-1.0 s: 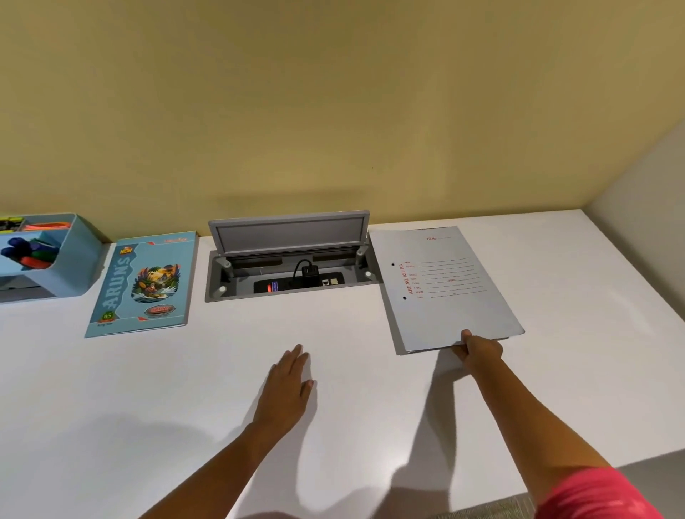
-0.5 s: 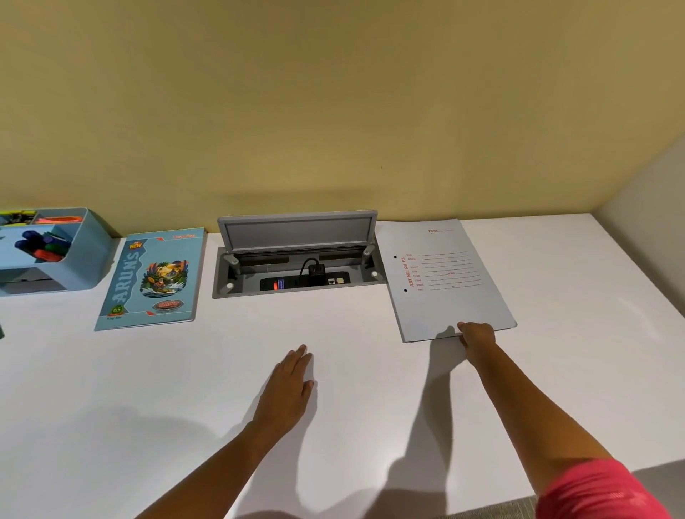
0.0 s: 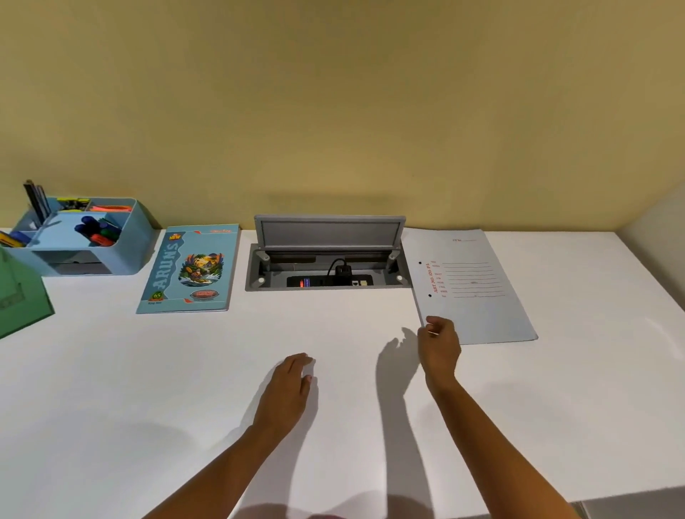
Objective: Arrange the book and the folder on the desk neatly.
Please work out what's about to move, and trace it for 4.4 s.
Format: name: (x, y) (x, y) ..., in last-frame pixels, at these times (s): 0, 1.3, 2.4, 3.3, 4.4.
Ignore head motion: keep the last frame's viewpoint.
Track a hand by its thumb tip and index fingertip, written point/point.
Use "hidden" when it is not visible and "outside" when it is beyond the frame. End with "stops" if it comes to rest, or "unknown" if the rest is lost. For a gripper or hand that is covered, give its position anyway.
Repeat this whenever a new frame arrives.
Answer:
green spring file folder: (19, 294) (19, 294) outside (233, 206) (485, 301)
left hand: (307, 372)/(311, 354) outside outside (117, 288)/(103, 275) (306, 369)/(298, 336)
right hand: (424, 332)/(428, 320) (41, 334)/(54, 316) (10, 329)/(3, 317) (238, 324)/(243, 311) (452, 378)/(465, 375)

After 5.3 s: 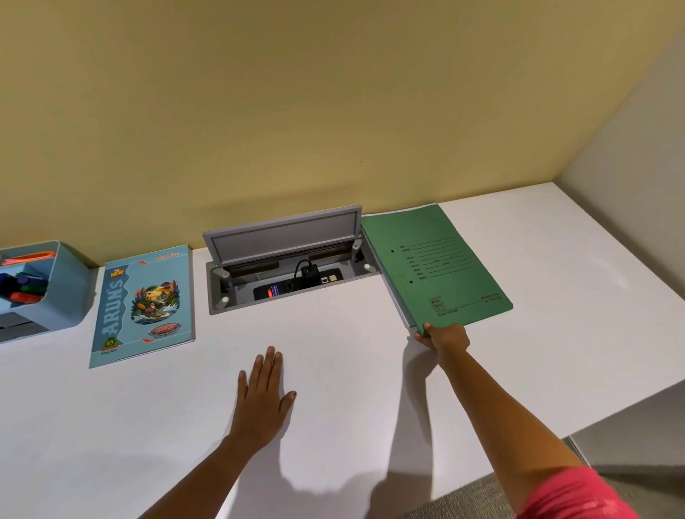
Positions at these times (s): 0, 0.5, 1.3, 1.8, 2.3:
right hand: (421, 325)/(434, 326) (414, 337)/(430, 325) (418, 327)/(437, 325) (400, 323)/(412, 296) (403, 324)/(412, 297)

